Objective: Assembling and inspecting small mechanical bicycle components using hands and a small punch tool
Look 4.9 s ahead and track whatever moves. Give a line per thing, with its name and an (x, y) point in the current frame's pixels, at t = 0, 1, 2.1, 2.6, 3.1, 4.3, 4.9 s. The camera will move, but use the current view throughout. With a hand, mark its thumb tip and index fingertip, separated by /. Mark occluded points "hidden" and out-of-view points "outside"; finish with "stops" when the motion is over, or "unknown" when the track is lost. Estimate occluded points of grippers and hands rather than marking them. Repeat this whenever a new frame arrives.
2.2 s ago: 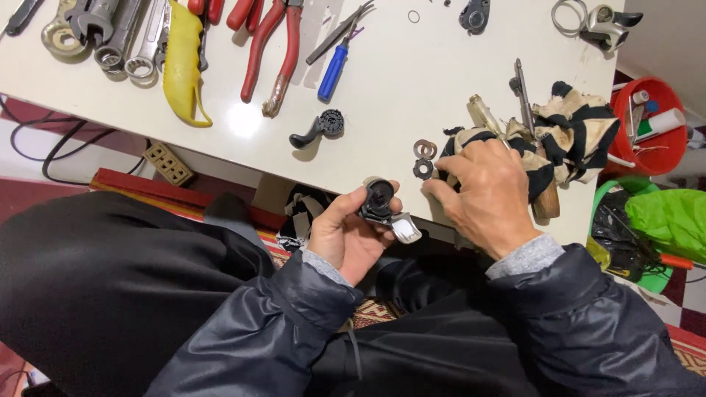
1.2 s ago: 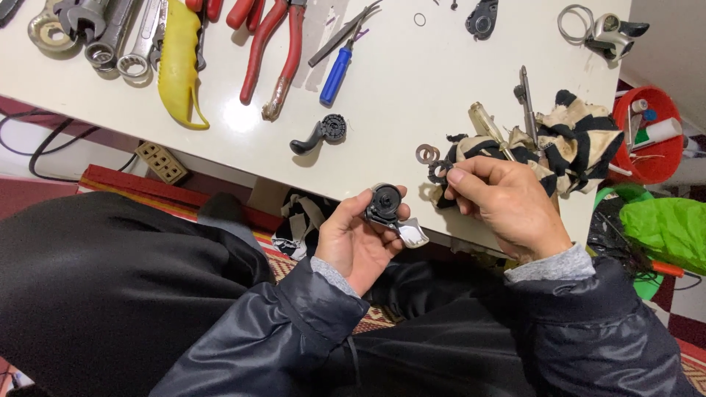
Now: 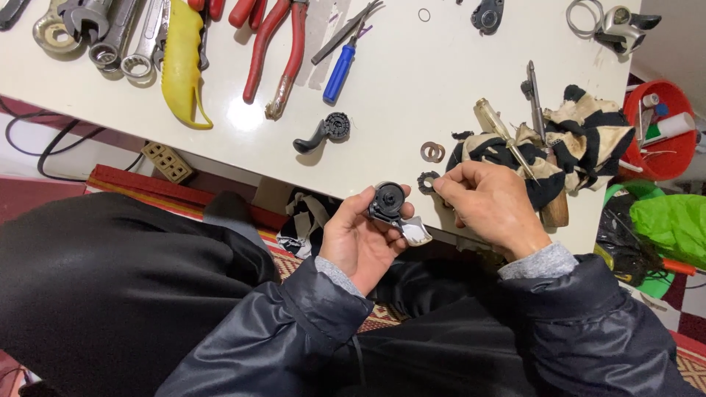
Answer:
brown metal washer: (429, 150) (428, 153) (392, 198) (392, 201) (394, 201) hidden hidden
thin brass washer: (437, 153) (437, 153) (437, 153) (437, 153) (436, 159) (392, 202) (392, 202)
right hand: (444, 189)/(442, 197) (431, 157)/(435, 144) (413, 195)/(412, 194) (450, 163)/(449, 153) (438, 164)/(442, 152) (408, 210)/(400, 200) (413, 214)/(401, 200)

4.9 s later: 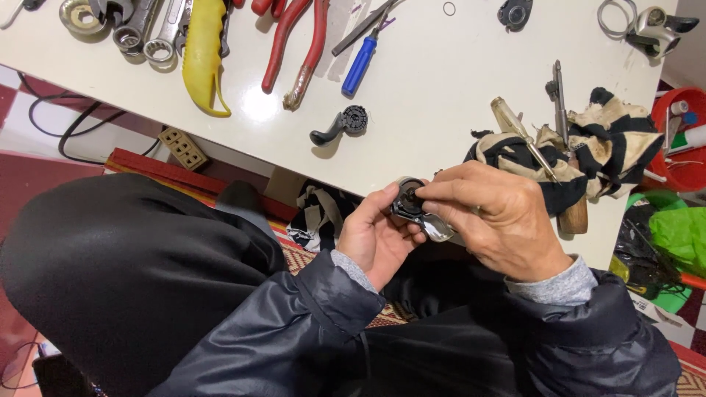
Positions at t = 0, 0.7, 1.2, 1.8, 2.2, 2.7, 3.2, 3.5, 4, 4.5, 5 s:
black toothed ring: (445, 180) (445, 180) (445, 180) (445, 180) (445, 180) (445, 180) (443, 181) (456, 165) (441, 187) (437, 181) (414, 190)
right hand: (433, 209)/(423, 194) (431, 190)/(430, 185) (429, 205)/(427, 190) (437, 196)/(434, 181) (468, 178)/(465, 163) (457, 194)/(457, 172) (444, 191)/(450, 174) (467, 169)/(461, 162) (458, 189)/(448, 176) (455, 188)/(450, 181) (427, 206)/(425, 195)

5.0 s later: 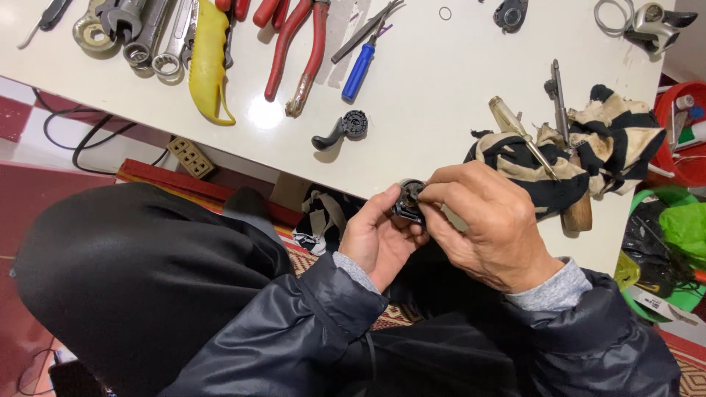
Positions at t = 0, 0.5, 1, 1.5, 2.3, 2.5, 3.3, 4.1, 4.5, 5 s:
black and silver shifter body: (409, 205) (410, 206) (412, 208) (410, 208) (408, 198) (408, 200) (399, 193) (394, 189) stops
black toothed ring: (414, 193) (412, 196) (414, 196) (412, 195) (407, 188) (404, 187) (396, 182) stops
black lever with round hub: (344, 128) (344, 128) (344, 128) (344, 128) (344, 128) (340, 126) (355, 120) (374, 128) (382, 128) (399, 133)
blue-handled screwdriver: (361, 66) (361, 66) (361, 66) (361, 66) (361, 66) (361, 66) (361, 66) (369, 54) (375, 55) (398, 50)
left hand: (391, 192)/(410, 188) (390, 193)/(413, 189) (390, 193)/(412, 190) (391, 192)/(411, 192) (383, 185)/(405, 182) (380, 185)/(405, 177) (373, 169)/(392, 183) (366, 172)/(398, 168) stops
right hand: (427, 208)/(425, 197) (430, 210)/(420, 202) (429, 205)/(426, 191) (428, 204)/(421, 191) (386, 136)/(377, 109) (368, 134)/(344, 111) (352, 129)/(345, 117) (368, 127)/(364, 80) (375, 114)/(370, 67) (392, 129)/(396, 96)

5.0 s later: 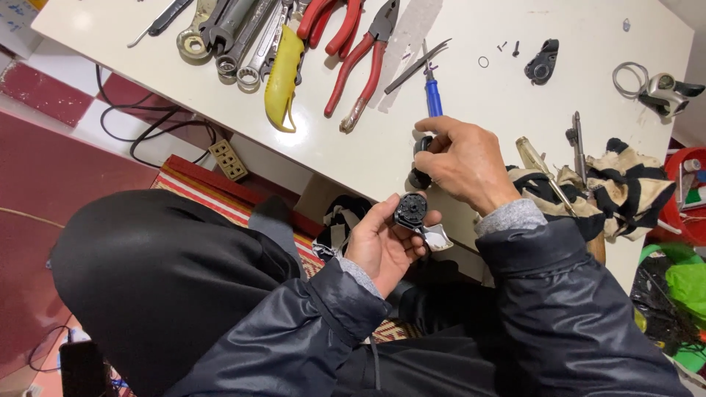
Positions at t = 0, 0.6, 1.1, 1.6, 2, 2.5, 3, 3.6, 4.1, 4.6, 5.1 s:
black lever with round hub: (421, 165) (434, 178) (439, 185) (441, 192) (436, 201) (432, 206) (432, 208) (435, 214) stops
blue-handled screwdriver: (432, 94) (455, 102) stops
left hand: (388, 195)/(418, 193) (388, 195)/(417, 193) (387, 197)/(417, 195) (390, 194)/(417, 199) (391, 189)/(414, 199) (396, 191)/(414, 203) (397, 190)/(413, 203) (405, 190)/(418, 205) (406, 190)/(421, 203) stops
right hand: (418, 161)/(423, 132) (432, 173)/(450, 156) (454, 182)/(463, 176) (456, 206)/(460, 193) (452, 219)/(456, 192) (450, 227)/(456, 197) (452, 227)/(457, 198) (445, 229)/(452, 204) (442, 225)/(448, 203) (449, 223)/(454, 202) (450, 221)/(454, 200)

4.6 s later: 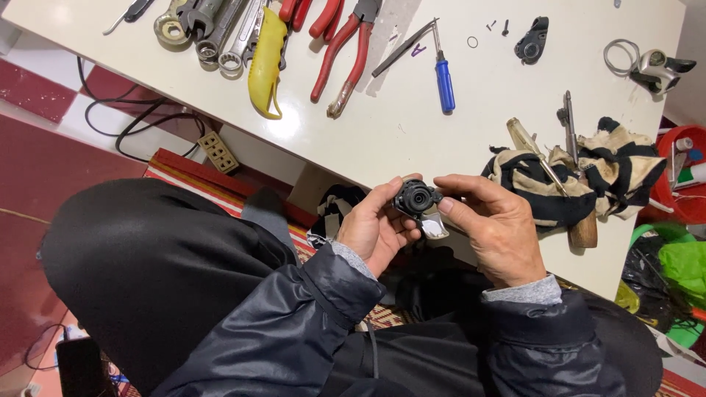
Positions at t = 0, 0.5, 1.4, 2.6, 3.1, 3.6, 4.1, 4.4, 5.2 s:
black lever with round hub: (426, 198) (429, 198) (440, 188) (458, 165) (458, 165) (458, 165) (463, 169) (459, 171) (431, 196)
right hand: (440, 206)/(445, 184) (441, 205)/(445, 183) (452, 195)/(456, 172) (426, 205)/(436, 192) (425, 198)/(428, 194) (424, 199)/(427, 193) (458, 189)/(479, 174) (460, 183)/(474, 172) (446, 203)/(444, 188)

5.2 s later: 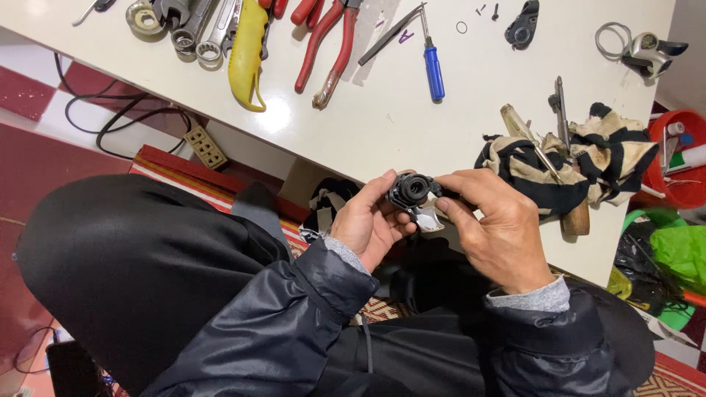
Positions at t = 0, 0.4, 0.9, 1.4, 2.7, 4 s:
black and silver shifter body: (409, 198) (409, 198) (407, 198) (407, 199) (403, 210) (398, 159)
black lever with round hub: (424, 189) (422, 190) (418, 189) (417, 191) (409, 201) (404, 141)
left hand: (390, 172)/(409, 175) (390, 171)/(409, 177) (388, 171)/(409, 173) (390, 175)/(407, 169) (403, 180)/(397, 177) (384, 124)/(391, 106)
right hand: (439, 195)/(437, 179) (435, 198)/(433, 184) (440, 206)/(430, 181) (443, 206)/(425, 185) (425, 222)/(417, 197) (562, 124)/(561, 98)

